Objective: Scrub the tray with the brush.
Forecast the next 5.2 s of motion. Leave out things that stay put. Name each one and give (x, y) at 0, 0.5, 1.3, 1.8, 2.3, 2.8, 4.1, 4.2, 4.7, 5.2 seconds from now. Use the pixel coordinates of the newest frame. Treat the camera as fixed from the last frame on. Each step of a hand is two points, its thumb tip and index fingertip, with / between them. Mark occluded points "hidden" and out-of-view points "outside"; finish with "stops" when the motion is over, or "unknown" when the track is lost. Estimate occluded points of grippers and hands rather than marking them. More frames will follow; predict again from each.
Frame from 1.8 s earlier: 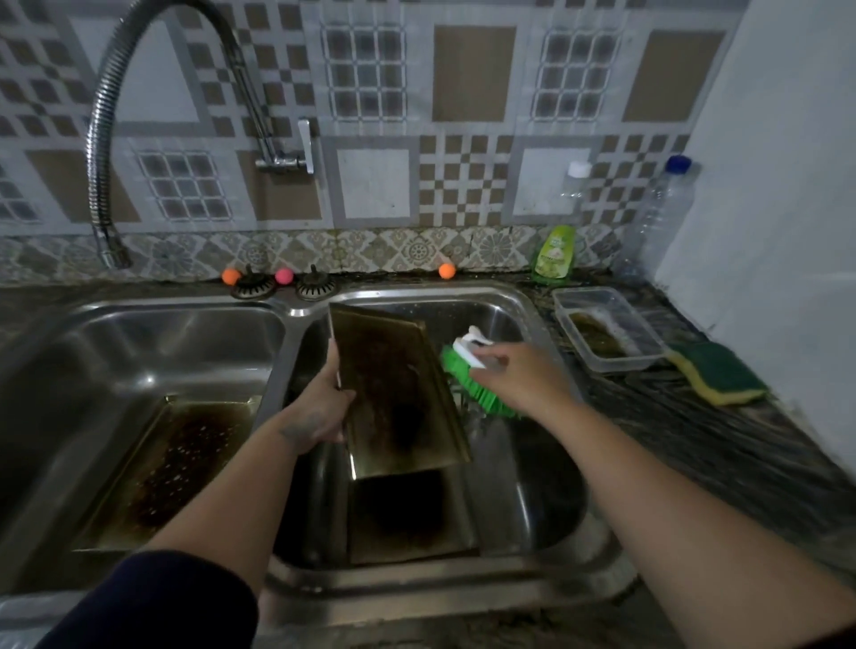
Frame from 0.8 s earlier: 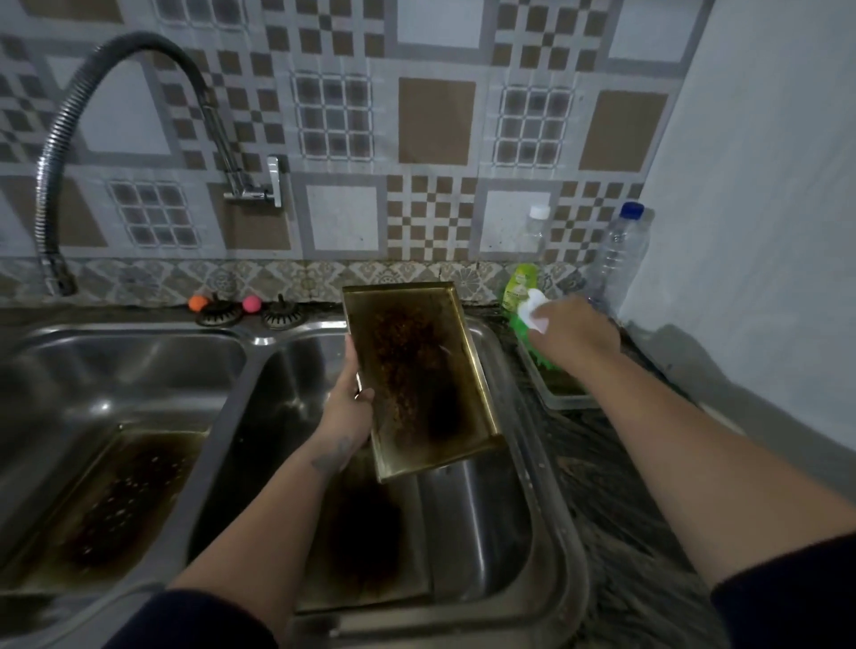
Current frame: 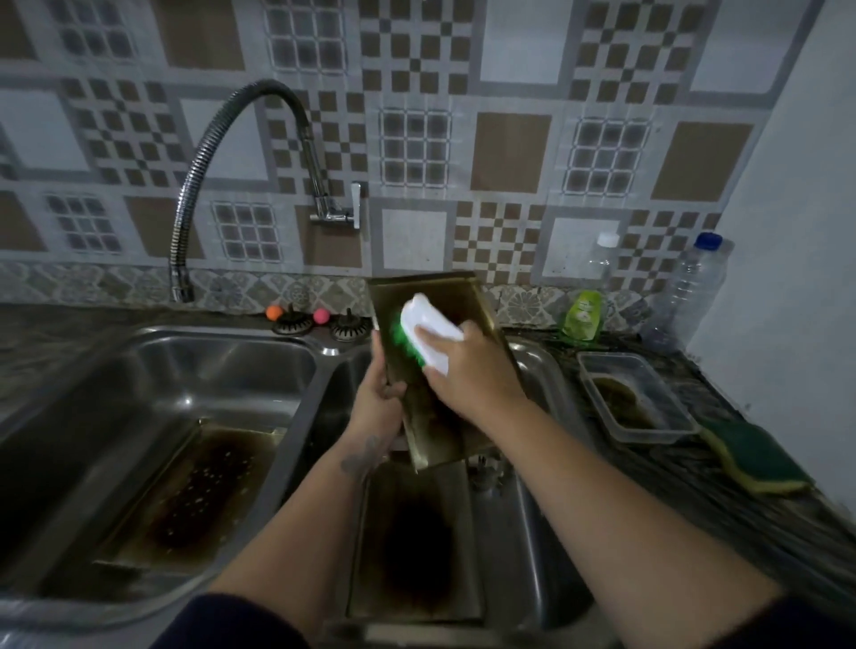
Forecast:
white scrub brush with green bristles: (427, 335) (457, 317) (497, 411) (500, 307) (525, 371) (526, 380) (495, 307) (504, 300) (551, 311) (527, 323)
stained rectangular metal tray: (441, 372) (438, 367) (422, 368) (473, 378) (463, 396) (442, 420) (473, 386) (478, 377) (476, 378) (479, 335)
left hand: (397, 393)/(384, 325) (393, 388)/(381, 323) (398, 383)/(370, 325) (468, 401)/(463, 362) (415, 403)/(399, 364) (398, 427)/(372, 371) (424, 375)/(417, 334) (429, 368)/(417, 329) (428, 372)/(417, 327) (481, 392)/(484, 336)
right hand: (427, 360)/(419, 318) (453, 340)/(453, 301) (486, 431)/(491, 392) (452, 306)/(500, 289) (501, 341)/(498, 331) (508, 357)/(526, 348) (481, 326)/(493, 286) (493, 311)/(507, 274) (535, 314)/(554, 286) (485, 306)/(497, 296)

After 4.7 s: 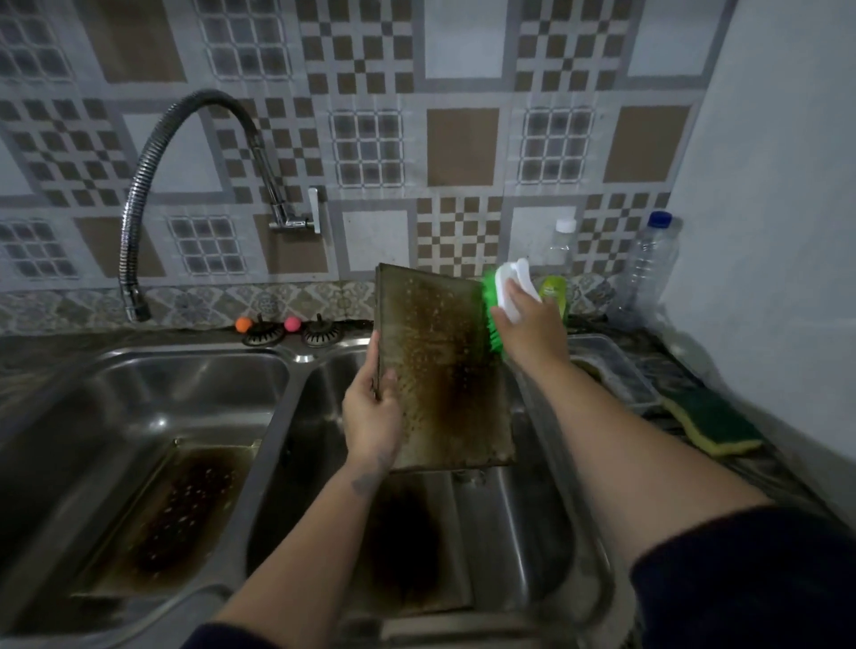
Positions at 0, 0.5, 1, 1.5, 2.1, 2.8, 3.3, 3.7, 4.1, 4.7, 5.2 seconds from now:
white scrub brush with green bristles: (510, 298) (485, 312) (363, 364) (257, 408) (244, 410) (249, 410) (392, 435) (427, 465) (437, 452) (559, 335) (577, 365)
stained rectangular metal tray: (441, 371) (439, 328) (303, 389) (176, 457) (190, 497) (182, 505) stops
stained rectangular metal tray: (408, 542) (408, 542) (408, 542) (408, 542) (408, 542) (408, 542) (408, 542) (410, 534) (406, 531) (401, 438) (443, 397)
left hand: (392, 369)/(378, 326) (444, 383)/(441, 328) (273, 388)/(233, 353) (127, 454)/(92, 429) (161, 493)/(125, 461) (180, 465)/(171, 455) (350, 468)/(352, 448) (362, 518)/(348, 493) (375, 515)/(350, 458) (366, 432)/(354, 367) (392, 399)/(379, 336)
right hand: (495, 303)/(511, 274) (442, 299)/(454, 288) (329, 307)/(333, 320) (242, 429)/(253, 397) (239, 432)/(245, 395) (245, 430)/(250, 394) (388, 456)/(389, 420) (427, 479)/(423, 450) (439, 465)/(434, 440) (556, 334)/(562, 327) (574, 362)/(585, 358)

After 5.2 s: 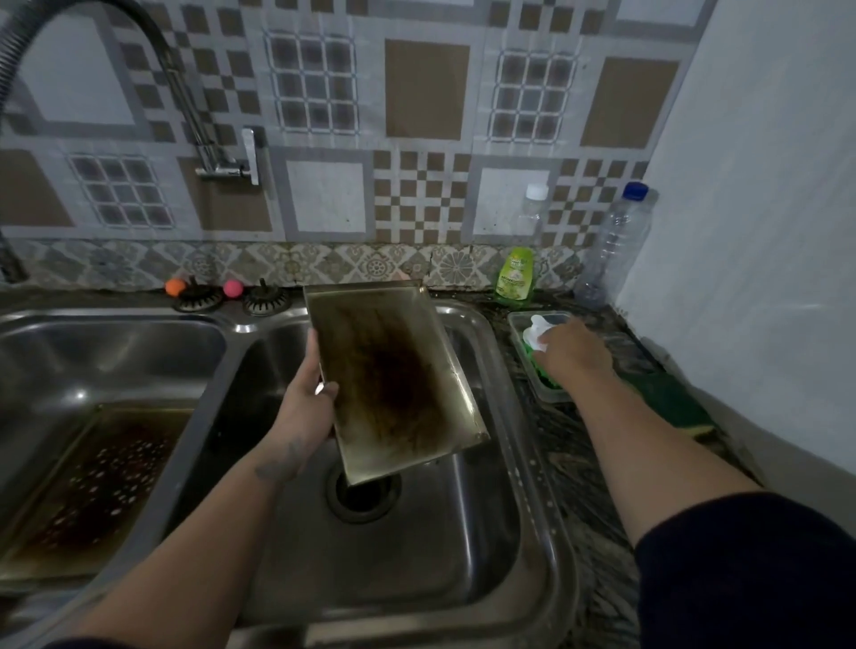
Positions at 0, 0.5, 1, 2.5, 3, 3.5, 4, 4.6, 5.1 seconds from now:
white scrub brush with green bristles: (539, 344) (443, 308) (351, 311) (403, 360) (416, 253) (432, 274) (446, 294) (352, 251) (382, 250)
stained rectangular metal tray: (393, 377) (397, 366) (375, 366) (318, 335) (375, 300) (377, 389) (323, 356) (376, 352) (336, 333)
left hand: (334, 380)/(320, 309) (339, 371)/(326, 308) (329, 384)/(316, 311) (262, 352)/(236, 287) (362, 366)/(357, 301) (314, 374)/(289, 321) (248, 350)/(225, 299) (316, 336)/(291, 279) (260, 317)/(231, 261)
right hand: (536, 341)/(547, 337) (440, 328)/(448, 290) (343, 342)/(340, 280) (388, 380)/(397, 324) (358, 274)/(389, 241) (418, 319)/(441, 305) (431, 294)/(443, 262) (339, 262)/(342, 209) (372, 254)/(381, 212)

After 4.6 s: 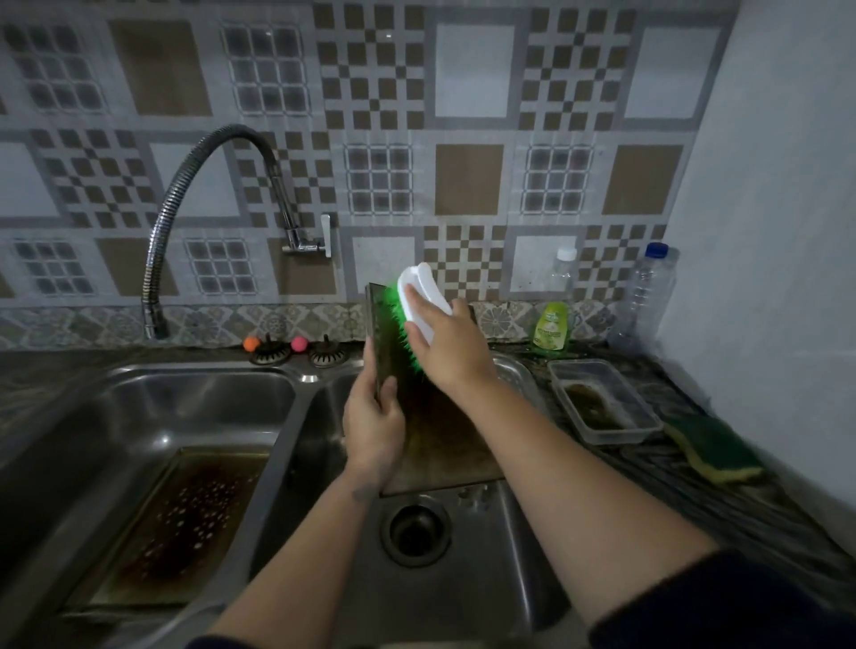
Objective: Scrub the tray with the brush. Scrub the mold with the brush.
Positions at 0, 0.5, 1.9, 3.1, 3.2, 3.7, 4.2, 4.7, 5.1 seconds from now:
white scrub brush with green bristles: (419, 308) (440, 307) (263, 416) (255, 423) (260, 428) (447, 432) (588, 389) stops
stained rectangular metal tray: (435, 395) (401, 378) (248, 437) (201, 529) (197, 509) stops
left hand: (389, 379)/(369, 332) (345, 363)/(324, 318) (187, 422)/(176, 388) (145, 512)/(143, 480) (163, 488)/(168, 474) (353, 442)/(365, 421) (456, 488)/(456, 465) (454, 478)/(464, 445) (466, 478)/(452, 452)
right hand: (409, 317)/(411, 275) (432, 311)/(438, 276) (245, 373)/(252, 380) (248, 453)/(254, 404) (252, 455)/(261, 406) (437, 440)/(449, 410) (572, 381)/(581, 362) (581, 392)/(585, 363) (578, 391)/(585, 360)

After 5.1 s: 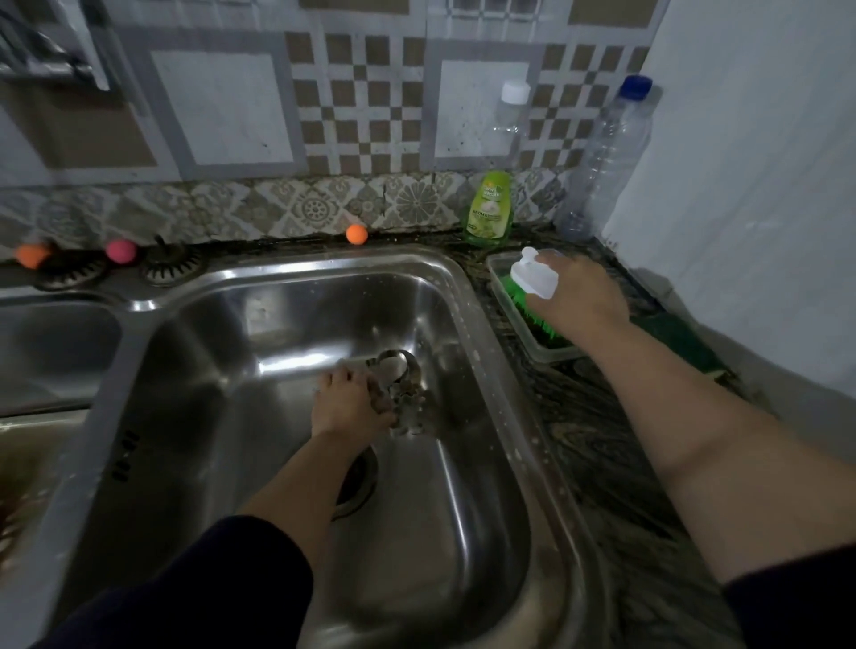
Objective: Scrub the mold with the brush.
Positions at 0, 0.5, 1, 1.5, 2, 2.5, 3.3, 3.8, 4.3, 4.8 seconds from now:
white scrub brush with green bristles: (532, 285) (366, 368) (312, 392) (332, 391) (364, 421) (330, 362) (294, 358) (141, 416) (24, 448) (76, 430)
small metal cookie cutter mold: (358, 380) (324, 381) (286, 408) (292, 407) (278, 378) (307, 374) (285, 380) (56, 402) outside outside
left hand: (391, 409)/(371, 379) (350, 411)/(312, 358) (304, 446)/(279, 394) (309, 447)/(287, 381) (298, 383)/(266, 329) (268, 352)/(318, 349) (238, 355)/(292, 360) (66, 410)/(51, 362) outside outside/(1, 447)
right hand: (526, 295)/(534, 253) (363, 403)/(363, 327) (324, 428)/(298, 359) (348, 428)/(320, 358) (349, 427)/(379, 371) (326, 407)/(340, 318) (305, 403)/(293, 320) (157, 453)/(143, 373) (39, 483)/(28, 405) (78, 470)/(97, 400)

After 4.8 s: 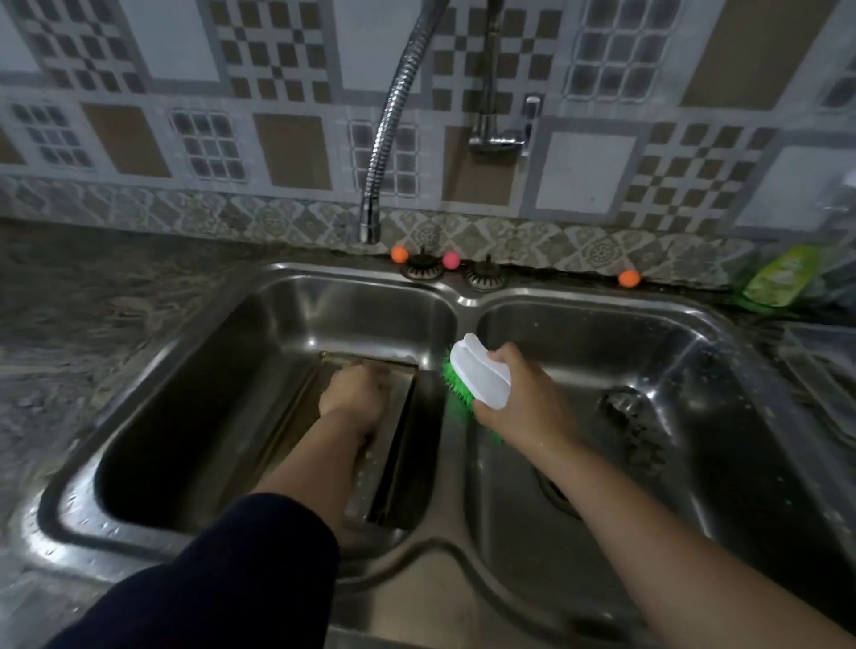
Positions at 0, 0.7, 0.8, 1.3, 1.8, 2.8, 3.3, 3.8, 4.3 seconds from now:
white scrub brush with green bristles: (476, 376) outside outside (841, 364) outside (681, 353) (701, 363) (697, 368) (685, 311)
small metal cookie cutter mold: (577, 480) (577, 480) (580, 474) (594, 444) (609, 411) (627, 376) (630, 367) (614, 335) (622, 349)
left hand: (381, 382)/(387, 375) (616, 453)/(594, 429) (599, 479)/(580, 440) (567, 475)/(565, 457) (609, 425)/(591, 385) (628, 359)/(630, 372) (653, 377)/(632, 339) (643, 349)/(610, 332) (627, 343)/(621, 325)
right hand: (475, 403)/(490, 360) outside outside (838, 367)/outside outside (676, 385)/(692, 330) (703, 392)/(710, 334) (684, 387)/(698, 335) (673, 328)/(694, 276)

